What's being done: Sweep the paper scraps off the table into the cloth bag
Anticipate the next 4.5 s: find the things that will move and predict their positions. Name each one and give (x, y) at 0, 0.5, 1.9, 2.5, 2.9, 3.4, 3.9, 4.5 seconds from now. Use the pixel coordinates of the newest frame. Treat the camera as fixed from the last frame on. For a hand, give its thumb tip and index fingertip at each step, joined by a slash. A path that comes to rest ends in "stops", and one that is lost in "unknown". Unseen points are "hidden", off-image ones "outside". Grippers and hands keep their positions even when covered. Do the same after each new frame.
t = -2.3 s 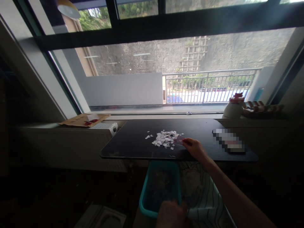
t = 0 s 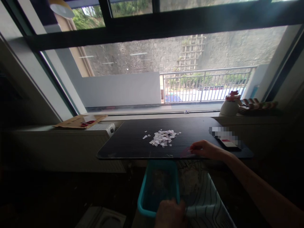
pink transparent plastic scraper: (187, 151) (172, 149) (177, 140) (180, 143) (174, 145) (171, 147) (170, 150) (180, 145)
right hand: (191, 151)/(190, 152) (178, 148)/(178, 150) (182, 143)/(181, 144) (185, 145)/(183, 146) (180, 147)/(178, 148) (176, 149)/(174, 150) (175, 153)/(174, 154) (184, 145)/(182, 146)

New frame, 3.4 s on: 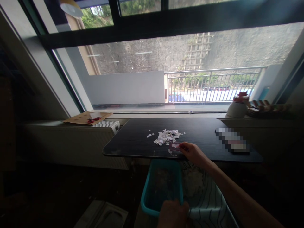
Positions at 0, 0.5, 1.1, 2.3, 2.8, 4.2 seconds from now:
pink transparent plastic scraper: (175, 147) (174, 150) (184, 145) (186, 144) (184, 144) (191, 147)
right hand: (180, 149)/(178, 150) (179, 153)/(177, 154) (189, 146)/(186, 146) (192, 145)/(190, 146) (191, 146)/(189, 147) (197, 149)/(195, 151)

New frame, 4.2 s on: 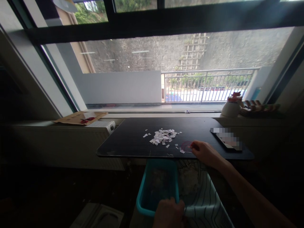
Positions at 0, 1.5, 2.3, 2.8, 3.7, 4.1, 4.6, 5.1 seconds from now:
pink transparent plastic scraper: (187, 146) (173, 144) (185, 147) (187, 151) (180, 147) (189, 155) (187, 157) (174, 150)
right hand: (193, 148)/(191, 150) (178, 145)/(177, 147) (191, 149)/(192, 153) (194, 152)/(191, 153) (186, 148)/(183, 149) (195, 155)/(192, 157) (194, 156)/(190, 158) (180, 152)/(177, 154)

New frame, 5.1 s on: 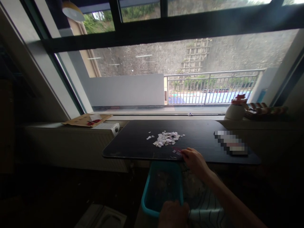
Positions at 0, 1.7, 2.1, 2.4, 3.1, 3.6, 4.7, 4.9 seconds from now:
pink transparent plastic scraper: (178, 153) (178, 143) (181, 144) (181, 144) (179, 143) (180, 143) (179, 149) (182, 146)
left hand: (188, 226)/(186, 214) (182, 214)/(183, 213) (185, 223)/(185, 214) (185, 223)/(185, 214) (183, 218)/(184, 213) (183, 217)/(184, 212) (185, 221)/(185, 213) (185, 221)/(185, 214)
right hand: (184, 155)/(180, 157) (183, 145)/(181, 143) (187, 144)/(184, 144) (186, 144)/(183, 145) (185, 144)/(182, 143) (185, 144)/(182, 143) (184, 151)/(182, 151) (186, 149)/(184, 149)

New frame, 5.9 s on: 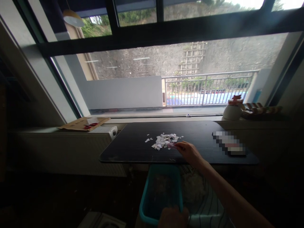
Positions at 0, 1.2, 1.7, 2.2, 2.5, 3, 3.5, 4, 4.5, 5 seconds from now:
pink transparent plastic scraper: (171, 145) (180, 151) (177, 145) (178, 144) (180, 148) (186, 152) (180, 148) (176, 142) (192, 155) (186, 147)
right hand: (177, 147)/(174, 146) (188, 151)/(184, 151) (183, 145)/(180, 147) (184, 145)/(182, 147) (187, 148)/(185, 151) (193, 152)/(192, 156) (186, 148)/(185, 152) (182, 144)/(180, 146) (199, 156)/(198, 160) (191, 149)/(190, 151)

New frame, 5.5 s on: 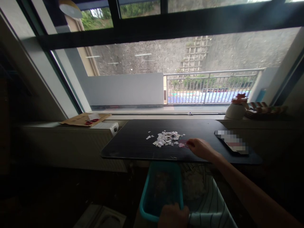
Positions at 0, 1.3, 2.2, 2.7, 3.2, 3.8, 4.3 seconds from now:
pink transparent plastic scraper: (183, 144) (189, 141) (183, 152) (180, 158) (184, 156) (178, 143) (178, 141)
right hand: (187, 144)/(186, 146) (195, 143)/(193, 144) (188, 152)/(188, 155) (188, 158)/(186, 161) (191, 157)/(188, 159) (184, 145)/(182, 146) (184, 143)/(181, 145)

